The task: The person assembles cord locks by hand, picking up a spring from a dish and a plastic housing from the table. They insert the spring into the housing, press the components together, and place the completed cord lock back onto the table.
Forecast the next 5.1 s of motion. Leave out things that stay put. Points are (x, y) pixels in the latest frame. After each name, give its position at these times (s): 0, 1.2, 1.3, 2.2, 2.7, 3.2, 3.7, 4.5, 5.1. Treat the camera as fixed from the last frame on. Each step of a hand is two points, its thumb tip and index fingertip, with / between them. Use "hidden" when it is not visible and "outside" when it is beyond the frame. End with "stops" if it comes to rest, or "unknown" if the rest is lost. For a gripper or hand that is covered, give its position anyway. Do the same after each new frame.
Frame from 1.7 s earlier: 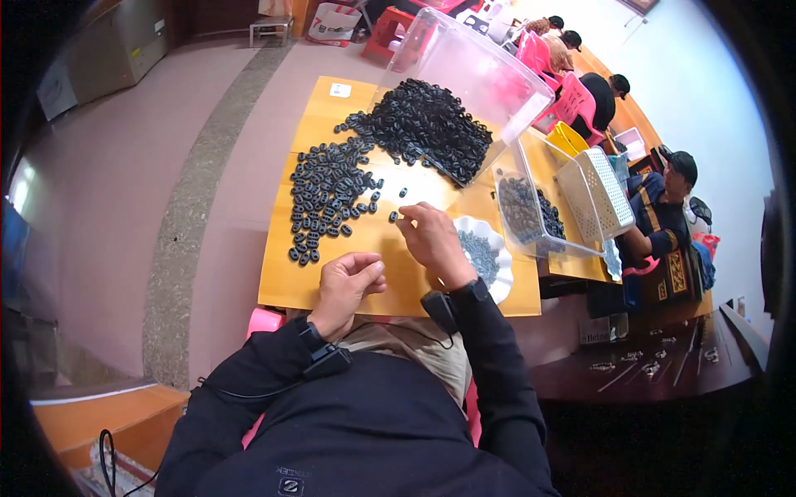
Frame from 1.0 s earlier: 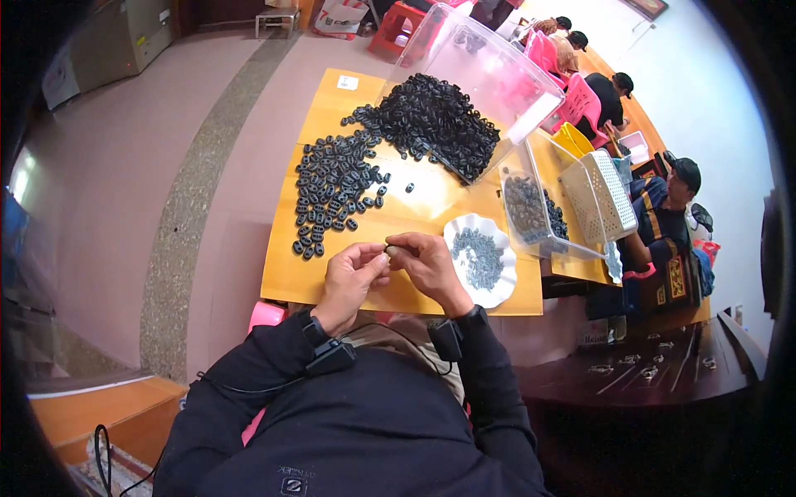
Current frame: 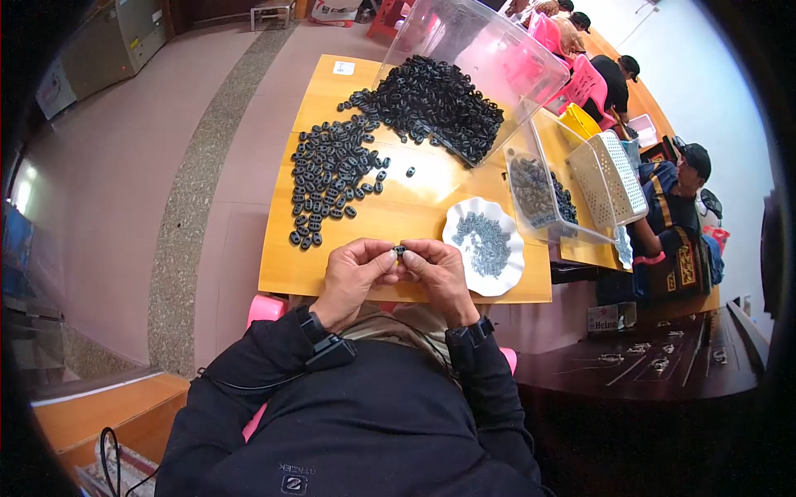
black oval cord lock housing: (399, 250) (382, 223) stops
left hand: (392, 253)/(396, 249) (382, 248)/(379, 234) (382, 248)/(380, 234) (384, 250)/(381, 236) (383, 249)/(383, 237) (386, 250)/(386, 240) (391, 252)/(393, 248) (391, 247)/(395, 244) (397, 251)/(400, 247)
right hand: (409, 254)/(402, 244) (397, 178)/(388, 167) (396, 179)/(387, 170) (385, 184)/(382, 177) (401, 162)/(402, 153) (413, 155)/(408, 144) (435, 150)/(431, 136) (406, 159)/(398, 157) (413, 165)/(418, 165)

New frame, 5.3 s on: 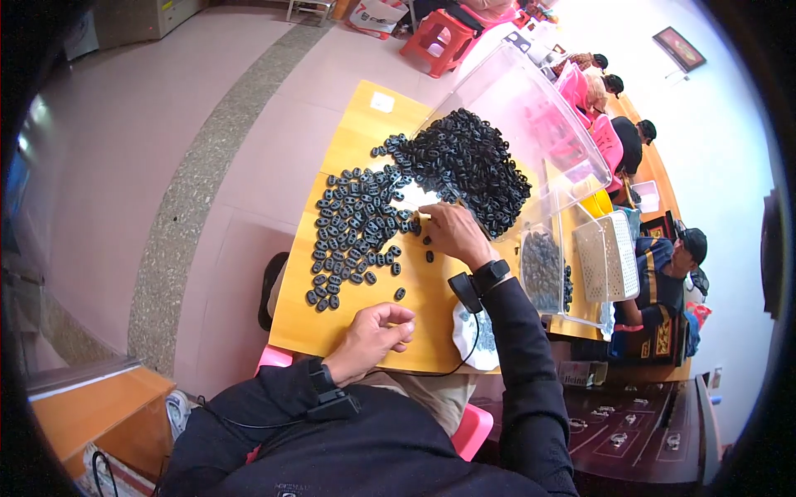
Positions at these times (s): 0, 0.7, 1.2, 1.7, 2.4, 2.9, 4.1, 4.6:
black oval cord lock housing: (427, 240) (427, 240) (427, 240) (427, 240) (427, 240) (407, 297) stops
black oval cord lock housing: (429, 256) (429, 256) (418, 286) (410, 334) stops
left hand: (412, 325)/(413, 319) (414, 328)/(415, 324) (413, 321)/(414, 316) (412, 322)/(412, 315) (411, 320)/(413, 314) (407, 319)/(408, 312) (393, 306)/(394, 295) (388, 307)/(390, 297)
right hand: (432, 224)/(427, 216) (436, 243)/(432, 240) (428, 280)/(419, 269) (422, 266)/(422, 262) (426, 267)/(424, 264) (421, 293)/(418, 288) (418, 308)/(418, 297) (479, 339)/(486, 327)

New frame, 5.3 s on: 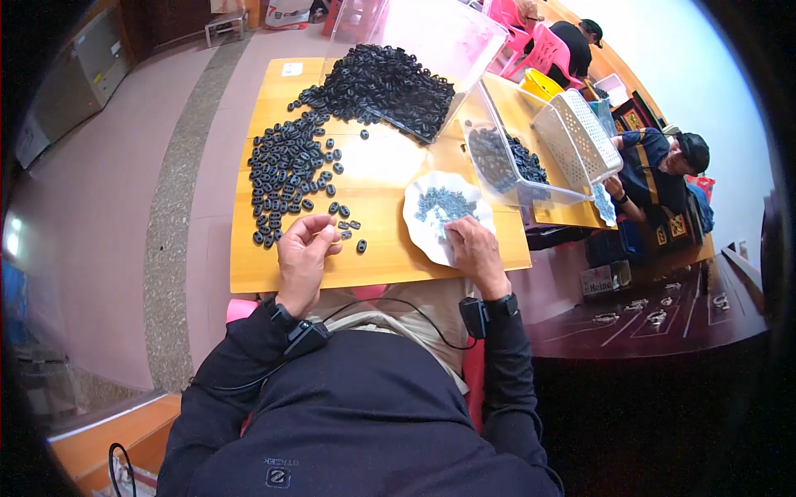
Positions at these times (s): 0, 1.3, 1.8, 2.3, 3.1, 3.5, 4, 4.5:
small black cord lock plunger: (346, 235) (346, 235) (346, 235) (346, 235) (349, 239) (353, 236) (360, 244) (362, 246)
left hand: (331, 227)/(332, 219) (367, 250)/(369, 249) (353, 239)/(359, 244) (337, 239)/(336, 230) (346, 242)/(340, 236) (348, 240)/(349, 231) (353, 246)/(358, 235) (356, 248)/(361, 241)
right hand: (453, 233)/(451, 229) (376, 253)/(374, 239) (364, 245)/(364, 240) (375, 239)/(372, 240) (370, 245)/(367, 245) stops

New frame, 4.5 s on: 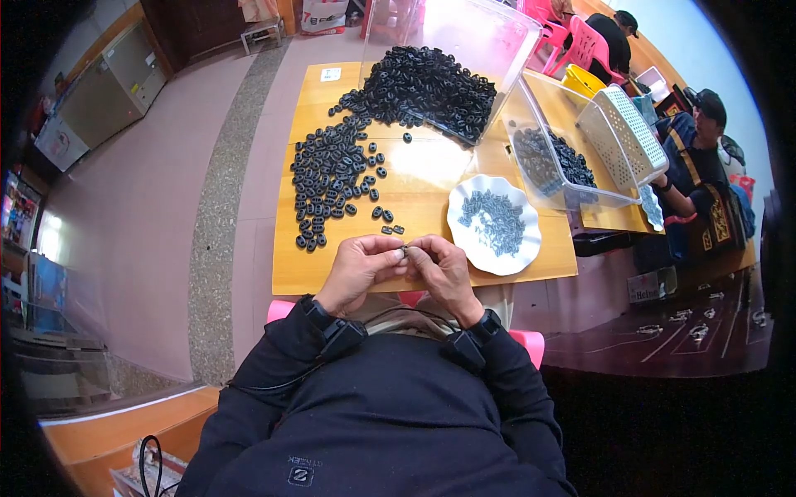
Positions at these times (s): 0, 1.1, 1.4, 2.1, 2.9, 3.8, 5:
small black cord lock plunger: (404, 251) (403, 247) (404, 249) (404, 250) (405, 250) (407, 248) (390, 238)
left hand: (398, 253)/(404, 245) (399, 249)/(404, 247) (400, 251)/(406, 252) (401, 251)/(408, 253) (401, 251)/(407, 255) (401, 250)/(407, 252) (383, 234)/(384, 235)

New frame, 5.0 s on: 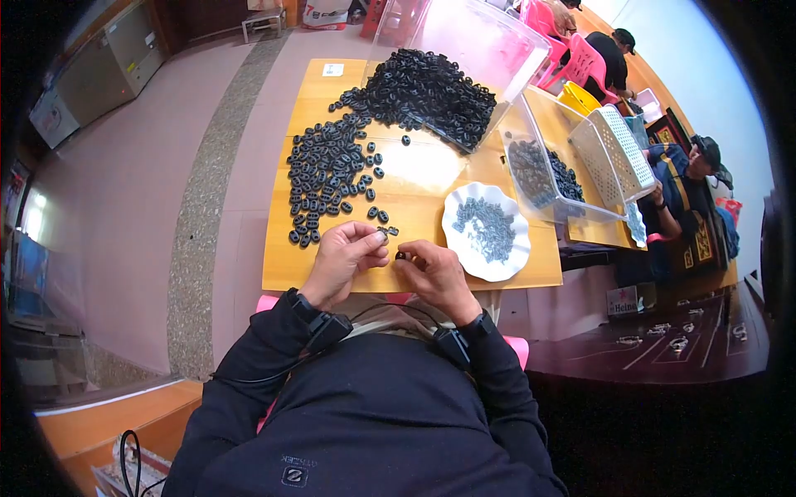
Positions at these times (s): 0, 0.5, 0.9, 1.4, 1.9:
right hand: (403, 264)/(405, 252) (403, 259)/(402, 247) (409, 253)/(405, 248) (410, 253)/(406, 236) (409, 255)/(408, 238)

